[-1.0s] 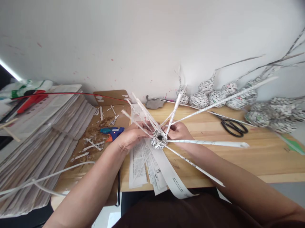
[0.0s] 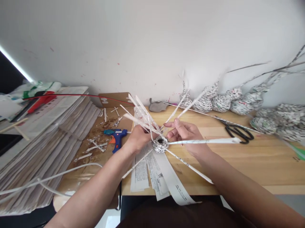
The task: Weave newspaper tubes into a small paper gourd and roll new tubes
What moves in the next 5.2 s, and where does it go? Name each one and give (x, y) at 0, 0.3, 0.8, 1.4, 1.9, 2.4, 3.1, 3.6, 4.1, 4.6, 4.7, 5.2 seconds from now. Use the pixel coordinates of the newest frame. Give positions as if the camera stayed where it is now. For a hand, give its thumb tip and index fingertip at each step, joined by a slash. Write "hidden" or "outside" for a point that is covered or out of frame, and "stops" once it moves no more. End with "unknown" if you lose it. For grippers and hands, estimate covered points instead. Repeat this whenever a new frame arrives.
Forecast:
woven newspaper gourd with loose spokes: (160, 144) (161, 145) (164, 144) (165, 144) (163, 141) (162, 141) (163, 142) (164, 143) (161, 143) (162, 137) (162, 137) (169, 138)
left hand: (162, 133)/(162, 129) (162, 135)/(162, 132) (163, 135)/(163, 134) (165, 134)/(164, 134) (159, 134)/(165, 133) (162, 132)/(162, 129) (163, 132)/(163, 129) (166, 133)/(164, 130) (162, 132)/(160, 128) (161, 127)/(158, 123) (162, 126)/(158, 122) (171, 128)/(166, 123)
right hand: (172, 121)/(165, 127) (163, 135)/(162, 135) (169, 125)/(173, 123) (169, 130)/(168, 130) (164, 132)/(163, 126) (165, 129)/(163, 124) (166, 132)/(163, 126) (165, 129)/(164, 126) (164, 128)/(162, 129) (169, 125)/(164, 127) (164, 132)/(160, 129) (161, 135)/(158, 129)

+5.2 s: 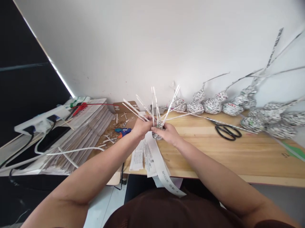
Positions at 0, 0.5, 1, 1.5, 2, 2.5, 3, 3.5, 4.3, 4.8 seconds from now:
left hand: (159, 124)/(156, 121) (158, 124)/(155, 120) (158, 122)/(157, 118) (156, 122)/(155, 119) (156, 121)/(154, 119) (156, 122)/(156, 122) (157, 123)/(156, 122) (157, 123)/(156, 120) (161, 126)/(160, 122) (163, 127)/(162, 126)
right hand: (152, 129)/(152, 126) (151, 132)/(149, 124) (151, 138)/(153, 124) (152, 129)/(155, 123) (157, 128)/(156, 123) (156, 129)/(154, 128) (159, 123)/(160, 126) (159, 123)/(158, 122) (160, 121)/(160, 122) (163, 116)/(166, 119)

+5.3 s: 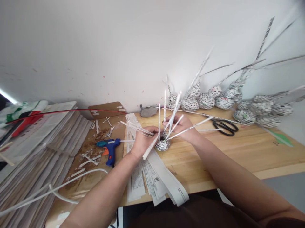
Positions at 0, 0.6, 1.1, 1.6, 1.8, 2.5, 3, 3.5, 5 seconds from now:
woven newspaper gourd with loose spokes: (163, 142) (167, 144) (165, 144) (160, 139) (159, 138) (159, 137) (159, 139) (163, 134) (162, 141)
left hand: (161, 133)/(163, 133) (167, 135)/(167, 134) (164, 134)/(165, 134) (157, 130)/(159, 129) (158, 127)/(158, 127) (156, 126)/(152, 123) (156, 127)/(153, 122) (157, 135)/(159, 121) (160, 130)/(155, 131)

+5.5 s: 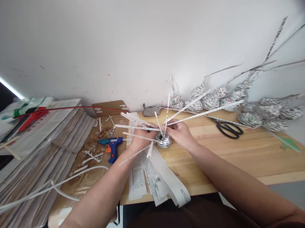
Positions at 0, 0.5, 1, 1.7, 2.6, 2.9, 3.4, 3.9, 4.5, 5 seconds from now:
woven newspaper gourd with loose spokes: (164, 140) (163, 140) (164, 139) (164, 139) (164, 142) (162, 142) (161, 145) (162, 148) (159, 139) (161, 139)
left hand: (159, 130)/(160, 130) (158, 130)/(160, 129) (162, 128)/(160, 129) (163, 128)/(161, 128) (166, 133)/(166, 132) (166, 132)/(162, 131) (163, 133)/(161, 132) (165, 137)/(162, 136) (158, 128)/(155, 127) (158, 128)/(156, 129)
right hand: (162, 128)/(165, 128) (162, 130)/(163, 129) (162, 126)/(166, 130) (165, 122)/(168, 126) (165, 122)/(166, 126) unknown

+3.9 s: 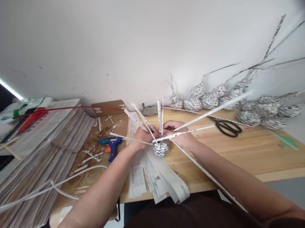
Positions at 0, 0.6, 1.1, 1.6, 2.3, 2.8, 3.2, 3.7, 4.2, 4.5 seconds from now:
woven newspaper gourd with loose spokes: (161, 147) (158, 138) (160, 138) (161, 139) (161, 138) (160, 138) (161, 139) (161, 139) (161, 138) (157, 133)
left hand: (164, 136)/(162, 135) (157, 127)/(154, 126) (157, 127)/(155, 128) (159, 127)/(158, 125) (159, 126)/(157, 127) (158, 126)/(158, 124) (159, 126)/(159, 127) (158, 126)/(157, 126) (160, 127)/(159, 126) (154, 123)/(153, 119)
right hand: (159, 132)/(162, 132) (162, 129)/(162, 126) (160, 125)/(162, 133) (160, 128)/(160, 129) (162, 128)/(163, 130) (160, 128)/(161, 129) (161, 128)/(164, 129) (161, 127)/(162, 127) (160, 126)/(163, 126) (160, 127)/(160, 128)

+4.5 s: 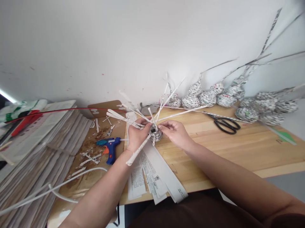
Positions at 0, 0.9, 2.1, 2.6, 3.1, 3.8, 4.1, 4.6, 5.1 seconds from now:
woven newspaper gourd with loose spokes: (155, 133) (163, 137) (159, 135) (159, 135) (157, 136) (155, 137) (156, 139) (159, 142) (157, 141)
left hand: (153, 123)/(151, 118) (158, 127)/(159, 127) (158, 127)/(159, 124) (158, 125)/(156, 125) (157, 125)/(155, 122) (156, 126)/(153, 121) (159, 127)/(156, 123) (160, 131)/(159, 128) (157, 131)/(161, 131)

